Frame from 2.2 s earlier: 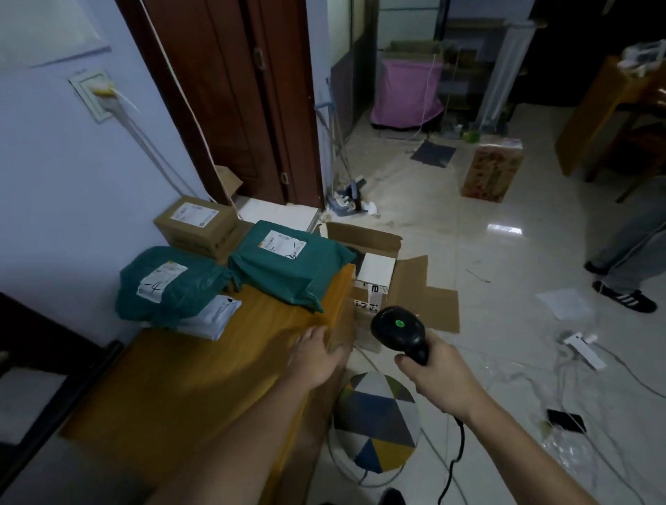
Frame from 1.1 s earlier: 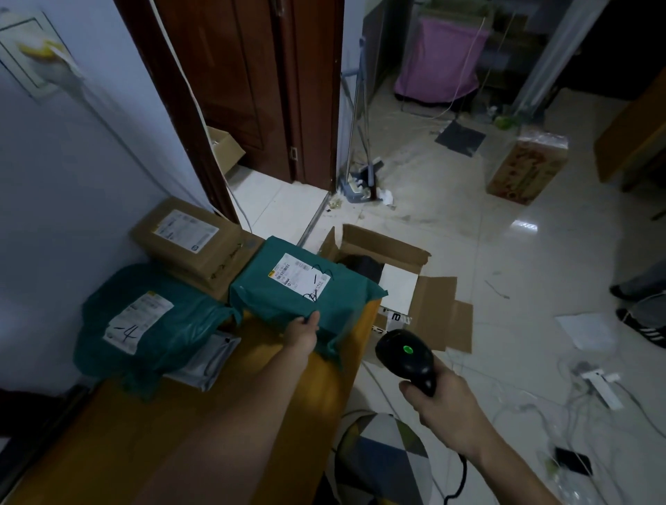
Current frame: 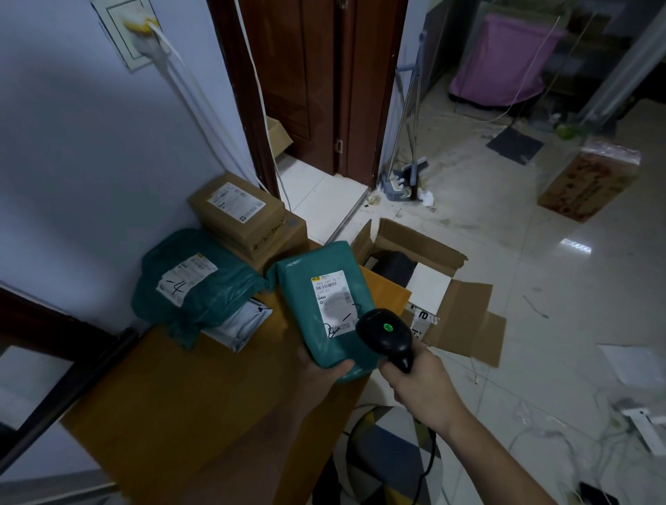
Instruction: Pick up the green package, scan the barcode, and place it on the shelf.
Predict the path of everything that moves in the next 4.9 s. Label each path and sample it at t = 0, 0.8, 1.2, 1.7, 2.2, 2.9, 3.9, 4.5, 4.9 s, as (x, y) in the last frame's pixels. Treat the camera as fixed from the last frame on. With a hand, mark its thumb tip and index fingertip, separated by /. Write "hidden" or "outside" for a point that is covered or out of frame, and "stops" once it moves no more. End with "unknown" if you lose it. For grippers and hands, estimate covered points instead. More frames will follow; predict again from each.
black barcode scanner: (385, 335) (368, 327) (361, 322) (353, 315) (357, 311) (377, 336) outside outside outside
long green package: (326, 307) (328, 315) (327, 313) (326, 311) (324, 308) (324, 313) outside hidden hidden
left hand: (353, 367)/(316, 346) (356, 381)/(327, 360) (358, 381)/(323, 357) (359, 378)/(320, 354) (358, 378)/(320, 349) (349, 381)/(316, 346) outside outside unknown
right hand: (380, 362)/(381, 344) (363, 354)/(364, 339) (356, 347)/(356, 343) (348, 339)/(349, 335) (348, 334)/(350, 332) (373, 361)/(370, 354) outside outside outside

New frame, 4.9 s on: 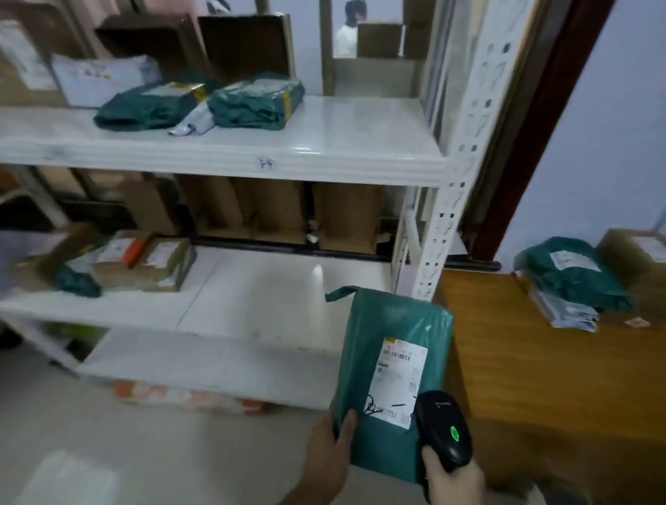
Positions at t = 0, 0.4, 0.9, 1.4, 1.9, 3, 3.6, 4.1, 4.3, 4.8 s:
black barcode scanner: (443, 429) (310, 363) (226, 315) (209, 280) (198, 262) (261, 384) outside outside outside outside
long green package: (393, 381) (255, 336) (168, 296) (177, 273) (176, 254) (147, 238) hidden hidden hidden hidden
left hand: (343, 408)/(341, 399) (222, 375)/(226, 367) (152, 323)/(162, 326) (155, 281)/(168, 295) (160, 261)/(170, 275) (296, 324)/(313, 319) (462, 424)/(482, 412) (566, 387)/(571, 376) (590, 378)/(592, 369) (623, 340)/(614, 332)
right hand: (419, 443)/(428, 441) (291, 385)/(299, 374) (214, 337)/(218, 336) (201, 292)/(204, 293) (187, 275)/(190, 275) (239, 419)/(234, 411) outside (623, 503)/(638, 491) (651, 464)/(664, 461) outside

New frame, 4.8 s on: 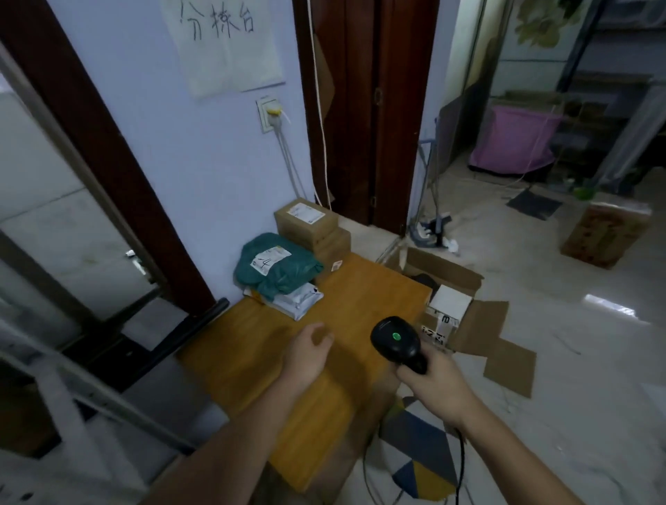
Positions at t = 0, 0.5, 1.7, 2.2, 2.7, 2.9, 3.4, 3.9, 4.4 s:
black barcode scanner: (399, 343) (371, 292) (350, 272) (351, 274) (339, 275) (343, 278) (360, 292) (402, 370) outside
green package marked -4: (276, 266) (276, 266) (292, 276) (301, 278) (314, 282) (320, 282) (334, 291) (367, 377) outside
left hand: (330, 333)/(322, 325) (287, 291)/(281, 296) (267, 253)/(247, 283) (280, 270)/(276, 283) (304, 297)/(299, 295) (310, 295)/(306, 295) (322, 310)/(318, 307) (343, 386)/(319, 387) outside
right hand: (393, 366)/(393, 357) (369, 312)/(375, 313) (348, 286)/(350, 283) (347, 287)/(349, 284) (338, 289)/(343, 290) (342, 291)/(345, 293) (362, 309)/(363, 309) (407, 399)/(420, 405) outside

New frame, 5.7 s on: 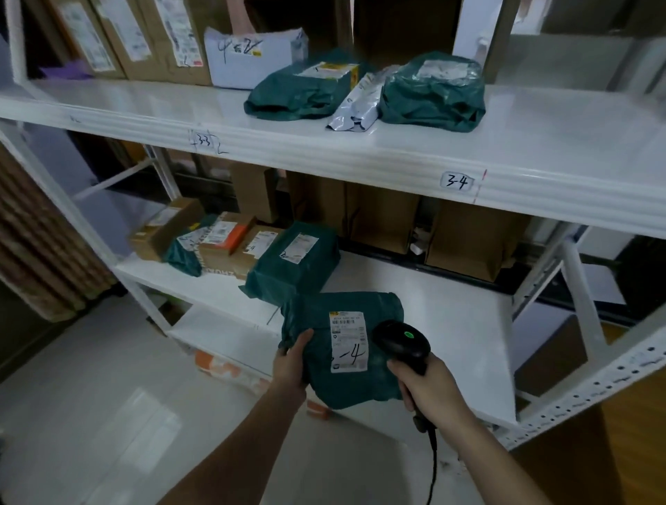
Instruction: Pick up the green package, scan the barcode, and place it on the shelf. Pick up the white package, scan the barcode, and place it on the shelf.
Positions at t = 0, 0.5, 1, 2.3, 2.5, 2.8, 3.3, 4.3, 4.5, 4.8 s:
black barcode scanner: (403, 345) (375, 296) (376, 293) outside outside outside outside outside outside outside
green package marked -4: (343, 346) (349, 298) (360, 291) (371, 297) stops
left hand: (315, 334)/(306, 337) (331, 274)/(322, 280) (342, 260)/(332, 271) outside/(655, 465) outside outside outside outside outside outside
right hand: (391, 364)/(401, 378) (361, 307)/(364, 315) (361, 300)/(363, 309) outside outside outside outside outside outside outside

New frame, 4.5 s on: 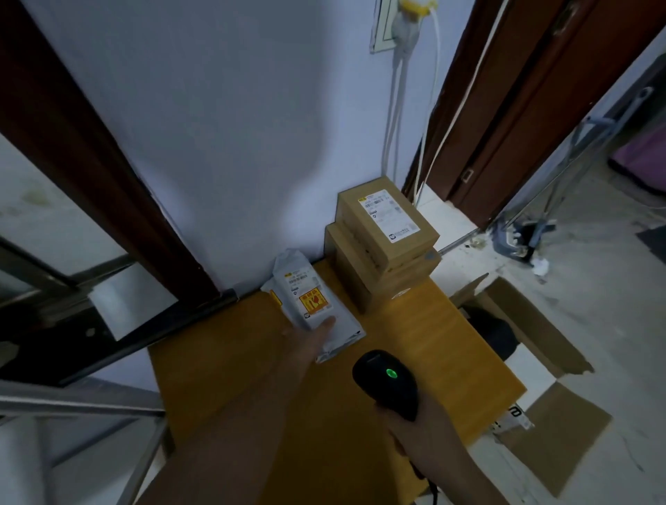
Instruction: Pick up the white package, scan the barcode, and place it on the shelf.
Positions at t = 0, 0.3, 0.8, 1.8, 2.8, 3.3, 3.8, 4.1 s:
black barcode scanner: (386, 382) (385, 384) (395, 387) (419, 386) outside hidden hidden hidden
white package with fragile sticker: (314, 303) (318, 303) (373, 343) (366, 358) (312, 470) outside hidden hidden
left hand: (338, 313)/(301, 327) (341, 331)/(309, 335) (353, 351)/(330, 319) (373, 402)/(368, 385) outside unknown
right hand: (375, 409)/(389, 409) (376, 413)/(379, 388) (387, 414)/(391, 405) (405, 421)/(415, 446) outside unknown

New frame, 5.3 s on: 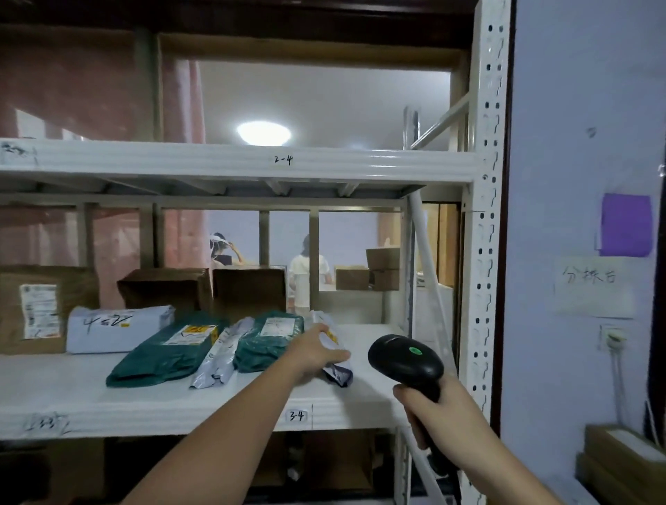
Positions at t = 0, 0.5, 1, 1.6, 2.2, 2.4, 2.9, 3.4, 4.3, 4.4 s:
black barcode scanner: (407, 363) (386, 375) (453, 418) outside outside outside outside outside outside outside
white package with fragile sticker: (330, 344) (326, 345) (328, 359) (328, 359) hidden hidden hidden hidden hidden hidden
white package with handwritten numbers: (570, 491) (570, 491) (570, 491) (570, 491) (570, 491) (570, 491) (570, 491) (570, 491) outside outside
left hand: (351, 351)/(330, 328) (336, 359)/(321, 349) (421, 379)/(417, 373) outside outside outside outside outside outside outside
right hand: (400, 389)/(415, 412) (376, 402)/(385, 424) (442, 447)/(447, 463) outside outside outside outside outside outside outside

